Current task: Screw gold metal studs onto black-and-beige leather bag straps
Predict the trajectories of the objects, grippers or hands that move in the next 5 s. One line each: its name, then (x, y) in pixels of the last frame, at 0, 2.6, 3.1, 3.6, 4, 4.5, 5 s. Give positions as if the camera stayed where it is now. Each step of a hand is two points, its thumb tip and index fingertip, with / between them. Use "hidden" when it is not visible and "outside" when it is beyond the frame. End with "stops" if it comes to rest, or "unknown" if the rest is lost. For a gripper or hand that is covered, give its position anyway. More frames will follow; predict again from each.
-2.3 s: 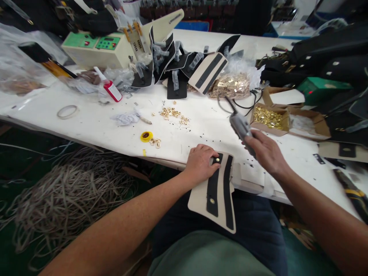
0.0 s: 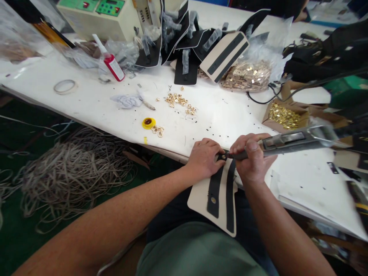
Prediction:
black-and-beige leather bag panel with handle: (216, 192) (212, 191) (218, 194) (219, 192) (217, 196) (216, 177) (221, 169)
grey corded electric screwdriver: (282, 143) (258, 131) (282, 140) (274, 135) (268, 141) (261, 138) (246, 145)
left hand: (224, 162)/(225, 155) (224, 158)/(225, 148) (226, 163)/(226, 156) (226, 164)/(226, 156) (224, 163)/(224, 157) (220, 164)/(220, 157) (225, 169)/(214, 145)
right hand: (247, 140)/(250, 146) (236, 137)/(238, 142) (245, 137)/(245, 146) (241, 136)/(244, 144) (236, 138)/(238, 147) (236, 133)/(234, 144) (251, 147)/(250, 140)

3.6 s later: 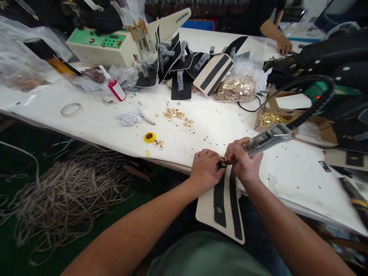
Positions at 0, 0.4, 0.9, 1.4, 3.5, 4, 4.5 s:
black-and-beige leather bag panel with handle: (221, 199) (219, 204) (217, 185) (221, 177) hidden hidden (328, 178)
grey corded electric screwdriver: (260, 143) (254, 148) (242, 144) (239, 150) (249, 153) stops
left hand: (225, 171)/(224, 164) (223, 171)/(223, 165) (219, 172)/(219, 165) (225, 177)/(212, 154) unknown
right hand: (233, 145)/(238, 152) (230, 147)/(233, 155) (228, 144)/(229, 153) (246, 153)/(245, 146) unknown

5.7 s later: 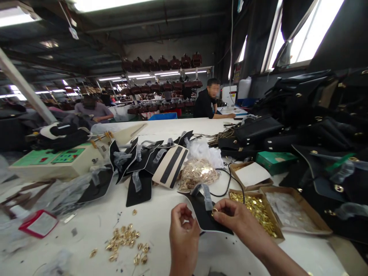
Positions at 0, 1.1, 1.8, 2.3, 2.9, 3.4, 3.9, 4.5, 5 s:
black-and-beige leather bag panel with handle: (207, 212) (199, 219) (203, 221) (208, 228) (212, 247) outside hidden outside outside
left hand: (199, 212)/(190, 204) (200, 215)/(208, 224) (199, 216)/(208, 223) (199, 219)/(212, 226) (206, 233)/(218, 238) unknown
right hand: (212, 212)/(217, 216) (211, 224)/(208, 230) (209, 221)/(208, 225) (208, 231)/(209, 231) unknown

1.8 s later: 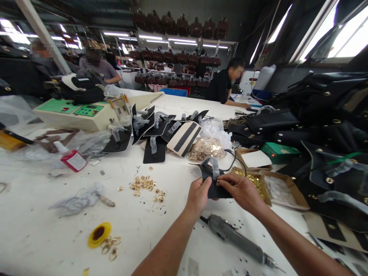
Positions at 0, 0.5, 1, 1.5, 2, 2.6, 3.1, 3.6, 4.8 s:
black-and-beige leather bag panel with handle: (214, 181) (216, 186) (222, 196) (247, 266) outside outside outside (217, 228) (211, 193)
grey corded electric screwdriver: (239, 241) (239, 241) (239, 241) (239, 241) (239, 241) (242, 239) (272, 234) hidden (275, 234)
left hand: (213, 176)/(217, 184) (212, 179)/(218, 187) (221, 185)/(226, 192) outside/(205, 236) outside (214, 263)/(207, 248) (211, 238)/(205, 228) (217, 220)/(216, 214) (213, 184)/(213, 182)
right hand: (219, 181)/(217, 184) (217, 188)/(216, 189) unknown

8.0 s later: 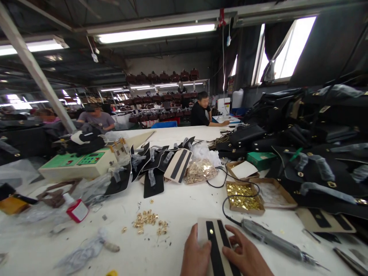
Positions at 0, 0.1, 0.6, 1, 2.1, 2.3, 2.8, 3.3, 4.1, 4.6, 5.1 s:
black-and-beige leather bag panel with handle: (214, 250) (215, 253) (221, 260) (217, 256) (221, 257) (224, 262) (225, 259) (229, 262) (236, 267) stops
grey corded electric screwdriver: (275, 242) (275, 242) (275, 242) (275, 242) (263, 234) (265, 233) (262, 219) (236, 199) (229, 205) (227, 208) (225, 209)
left hand: (211, 243)/(206, 225) (210, 242)/(203, 223) (214, 235)/(200, 213) (215, 238)/(207, 218) (219, 248)/(220, 233) (220, 240)/(221, 236) (220, 244)/(218, 234) (223, 243)/(217, 232) (226, 241)/(219, 228) (225, 240)/(220, 230) (225, 238)/(220, 231)
right hand: (224, 245)/(223, 227) (228, 257)/(223, 242) (237, 265)/(228, 245) (269, 262)/(261, 249) (273, 245)/(267, 233) (267, 237)/(261, 231) (246, 212)/(252, 221) (224, 199)/(228, 206) (217, 210)/(223, 214) (216, 214)/(223, 216) (213, 220)/(219, 219)

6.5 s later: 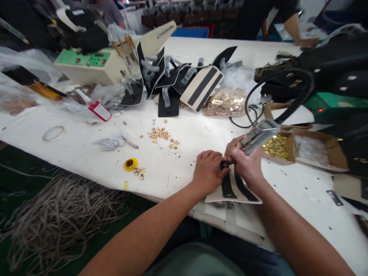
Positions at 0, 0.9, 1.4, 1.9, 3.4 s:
black-and-beige leather bag panel with handle: (229, 184) (246, 232) (259, 255) outside (237, 232)
grey corded electric screwdriver: (254, 140) (289, 211) (329, 259) (329, 259) hidden
left hand: (229, 170)/(227, 160) (228, 196)/(222, 183) (219, 255)/(210, 214) (195, 268)/(174, 239) (219, 274)/(220, 235)
right hand: (231, 147)/(235, 151) (283, 202)/(280, 187) outside/(281, 236) outside unknown

